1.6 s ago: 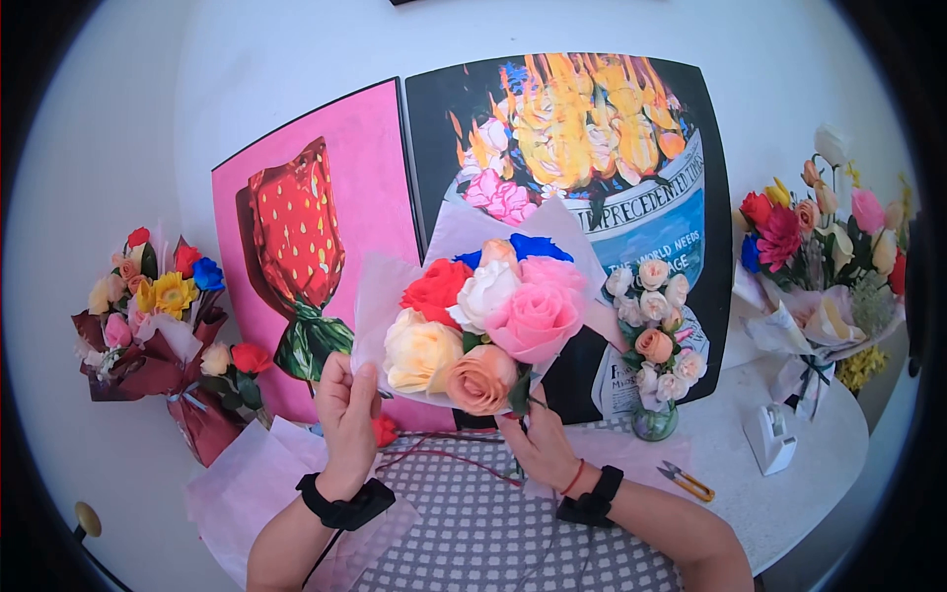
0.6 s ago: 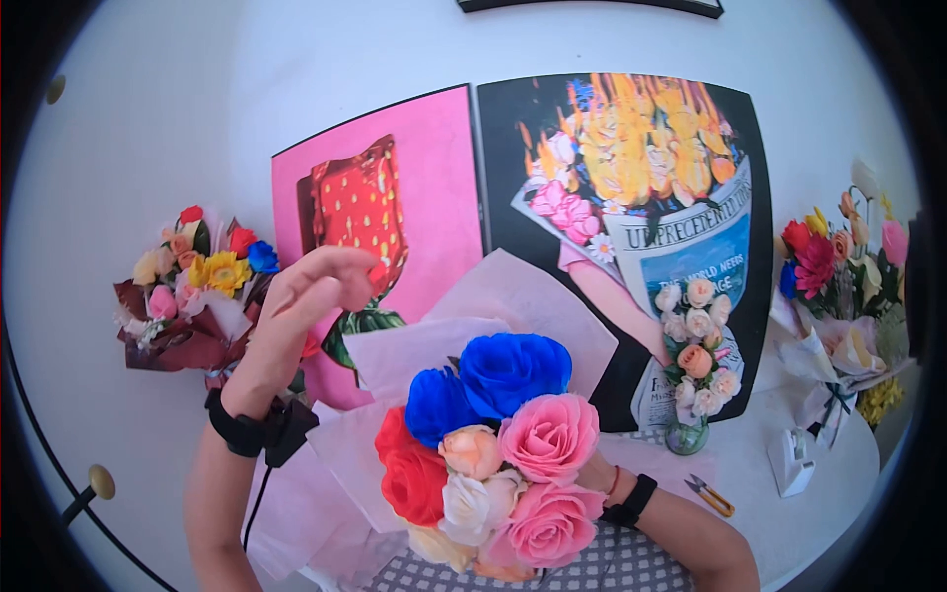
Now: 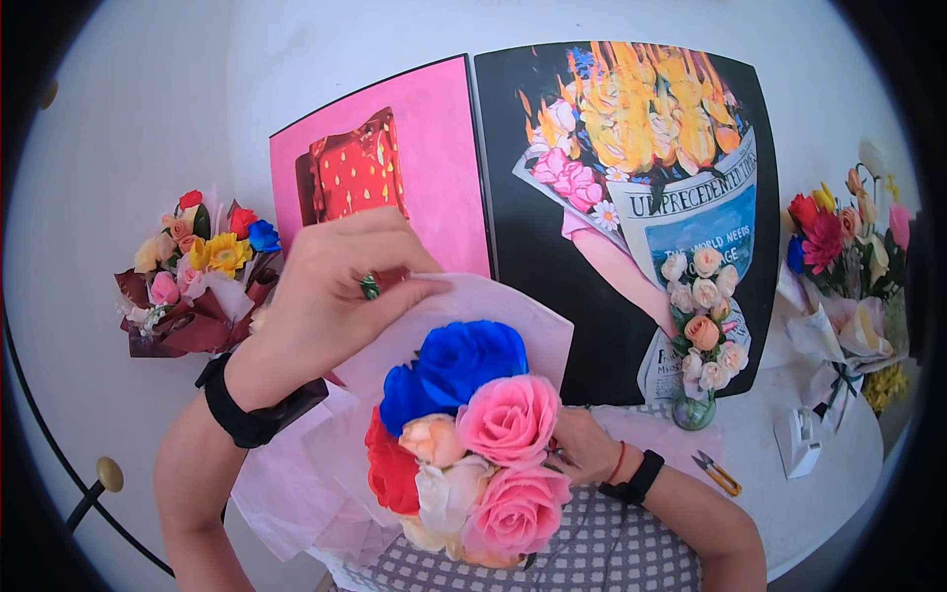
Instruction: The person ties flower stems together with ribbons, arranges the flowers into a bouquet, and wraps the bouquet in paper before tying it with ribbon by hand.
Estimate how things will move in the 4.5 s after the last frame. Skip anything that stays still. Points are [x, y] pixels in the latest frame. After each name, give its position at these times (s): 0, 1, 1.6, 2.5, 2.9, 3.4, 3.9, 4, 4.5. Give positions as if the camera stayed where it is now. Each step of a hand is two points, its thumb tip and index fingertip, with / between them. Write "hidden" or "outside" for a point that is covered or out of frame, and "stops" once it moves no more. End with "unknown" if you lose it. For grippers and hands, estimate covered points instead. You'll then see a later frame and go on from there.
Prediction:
rose bouquet wrapped in pale pink paper: [456, 422] [473, 338] [600, 260] [594, 261] [589, 264] [588, 275] [579, 283] stops
left hand: [424, 288]/[428, 279] [349, 197]/[369, 186] [563, 363]/[559, 349] [586, 386]/[588, 395] [582, 394]/[586, 415] [582, 400]/[573, 426] [589, 403]/[584, 426] [590, 404]/[583, 424] [592, 409]/[577, 419]
right hand: [534, 458]/[531, 433] [543, 419]/[556, 402] [599, 347]/[601, 325] [584, 350]/[580, 353] [579, 356]/[577, 355] [579, 361]/[579, 360] [575, 372]/[574, 363] [575, 372]/[575, 363] [566, 392]/[571, 368]

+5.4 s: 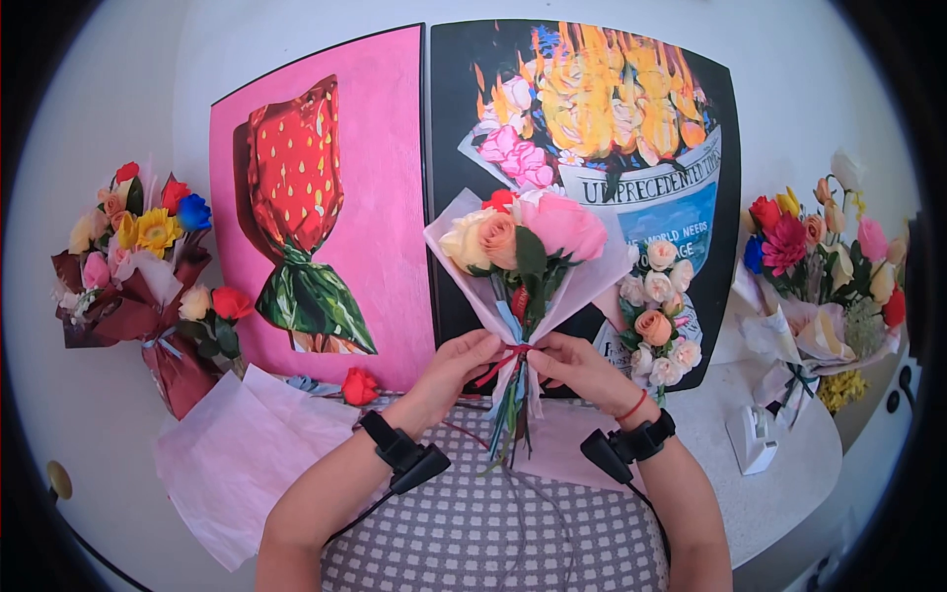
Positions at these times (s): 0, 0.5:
rose bouquet wrapped in pale pink paper: [522, 266] [490, 240]
left hand: [491, 334]/[510, 336] [484, 340]/[485, 323]

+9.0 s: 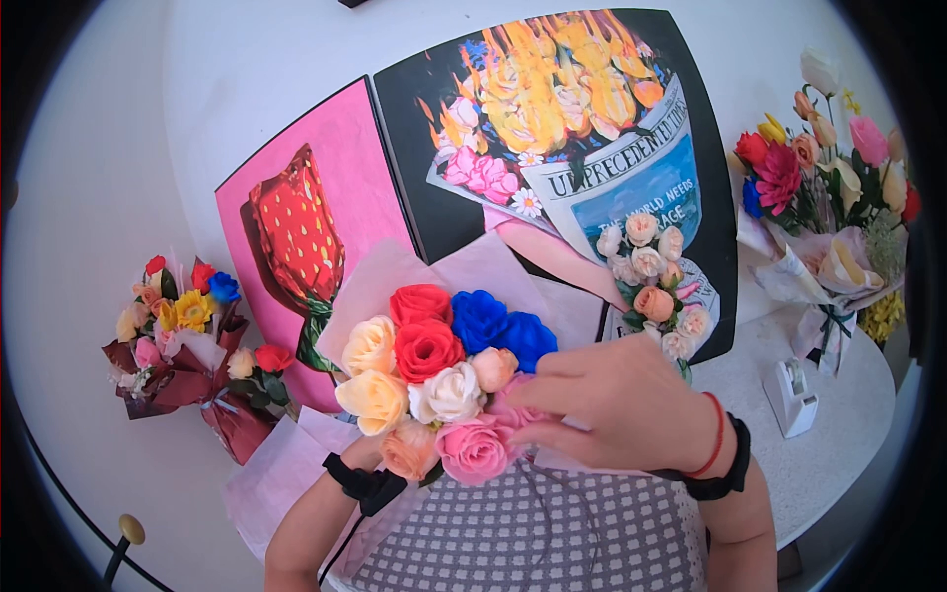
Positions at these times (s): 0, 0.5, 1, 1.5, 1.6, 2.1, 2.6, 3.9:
rose bouquet wrapped in pale pink paper: [441, 370] [443, 434] [443, 459] [459, 449] [455, 449] [419, 457] [358, 413] [447, 352]
right hand: [533, 429]/[539, 412] [594, 343]/[606, 317] [587, 343]/[592, 330] [569, 377]/[579, 349] [567, 381]/[577, 356] [561, 388]/[572, 361] [556, 398]/[570, 374] [538, 398]/[540, 393]

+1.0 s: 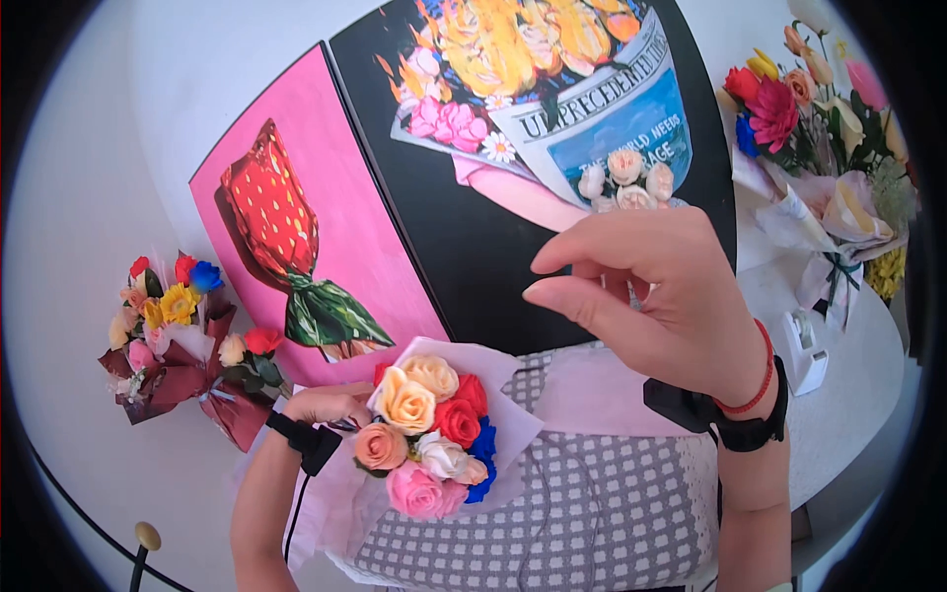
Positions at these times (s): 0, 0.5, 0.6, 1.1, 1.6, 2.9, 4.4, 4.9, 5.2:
rose bouquet wrapped in pale pink paper: [436, 426] [450, 415] [448, 416] [410, 427] [345, 386] [415, 314] [455, 396] [481, 428] [478, 430]
left hand: [369, 427]/[388, 410] [377, 439]/[399, 399] [384, 439]/[403, 399] [372, 420]/[373, 383] [323, 412]/[323, 375] [428, 408]/[434, 377] [411, 429]/[405, 395] [442, 451]/[446, 403] [428, 454]/[438, 405]
right hand: [557, 292]/[563, 276] [544, 333]/[553, 300] [543, 337]/[553, 308] [537, 346]/[547, 314] [532, 358]/[547, 329] [507, 359]/[508, 354] [706, 296]/[724, 300] [812, 344]/[820, 349] [819, 346]/[818, 355]

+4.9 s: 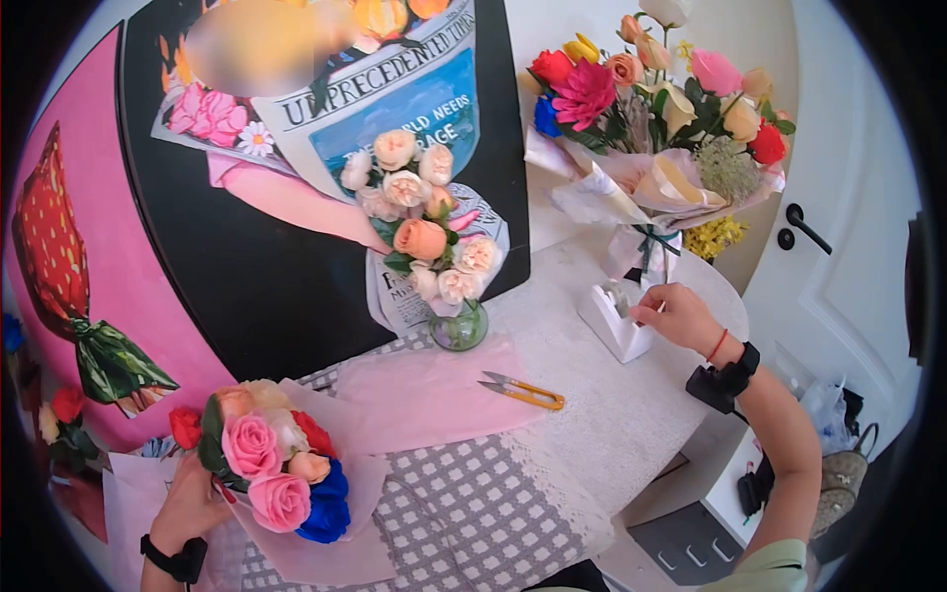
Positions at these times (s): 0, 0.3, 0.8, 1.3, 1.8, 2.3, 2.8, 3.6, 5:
rose bouquet wrapped in pale pink paper: [286, 471] [285, 472] [287, 472] [285, 469] [278, 440] [157, 318] [131, 307] [138, 295] [129, 297]
piece of clear tape: hidden hidden [632, 315] [643, 324] [648, 360] [441, 418] [179, 433] [171, 383] [167, 376]
left hand: [258, 506]/[241, 451] [247, 510]/[235, 453] [248, 514]/[235, 454] [250, 512]/[239, 456] [231, 494]/[221, 456] [141, 400]/[202, 408] [146, 408]/[203, 408] [168, 418]/[207, 416] [176, 422]/[212, 415]
right hand: [634, 313]/[643, 315] [643, 314]/[643, 322] [641, 311]/[640, 315] [656, 320]/[653, 325] [653, 348]/[655, 349] [462, 417]/[467, 408] [199, 434]/[206, 429] [186, 384]/[201, 380] [184, 375]/[222, 353]

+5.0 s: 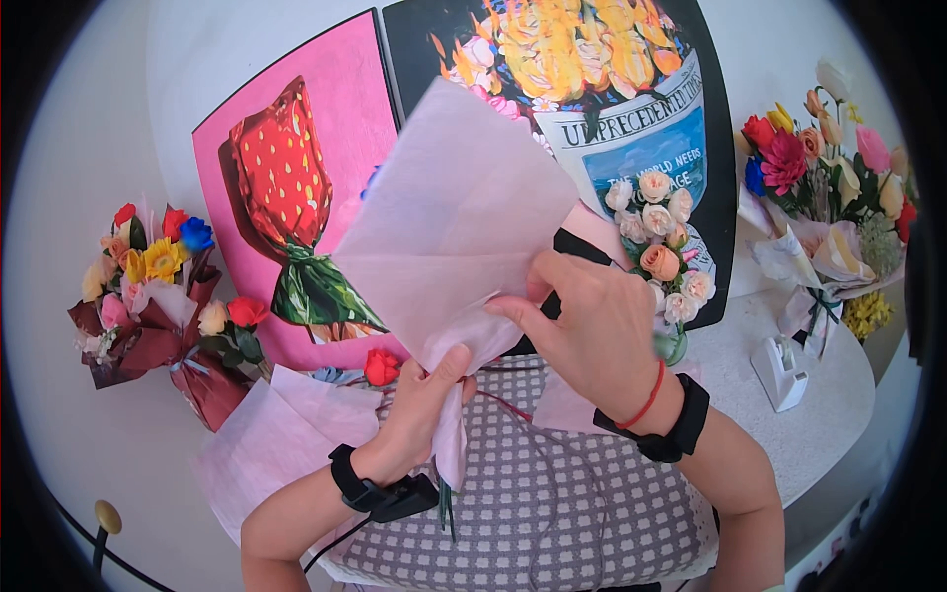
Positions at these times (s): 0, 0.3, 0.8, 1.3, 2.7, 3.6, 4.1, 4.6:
rose bouquet wrapped in pale pink paper: [451, 237] [442, 241] [445, 254] [441, 242] [483, 328] [450, 273] [494, 237] [478, 307]
left hand: [460, 344]/[473, 351] [425, 322]/[478, 361] [416, 319]/[483, 366] [412, 317]/[481, 363] [443, 380]/[431, 337] [448, 371]/[435, 338] [541, 387]/[527, 348] [297, 171]/[319, 177]
right hand: [506, 306]/[546, 298] [503, 315]/[553, 310] [531, 312]/[568, 312] [537, 343]/[546, 328] [725, 258]/[624, 242] [645, 210]/[592, 215] [493, 395]/[491, 343] [563, 420]/[540, 395]

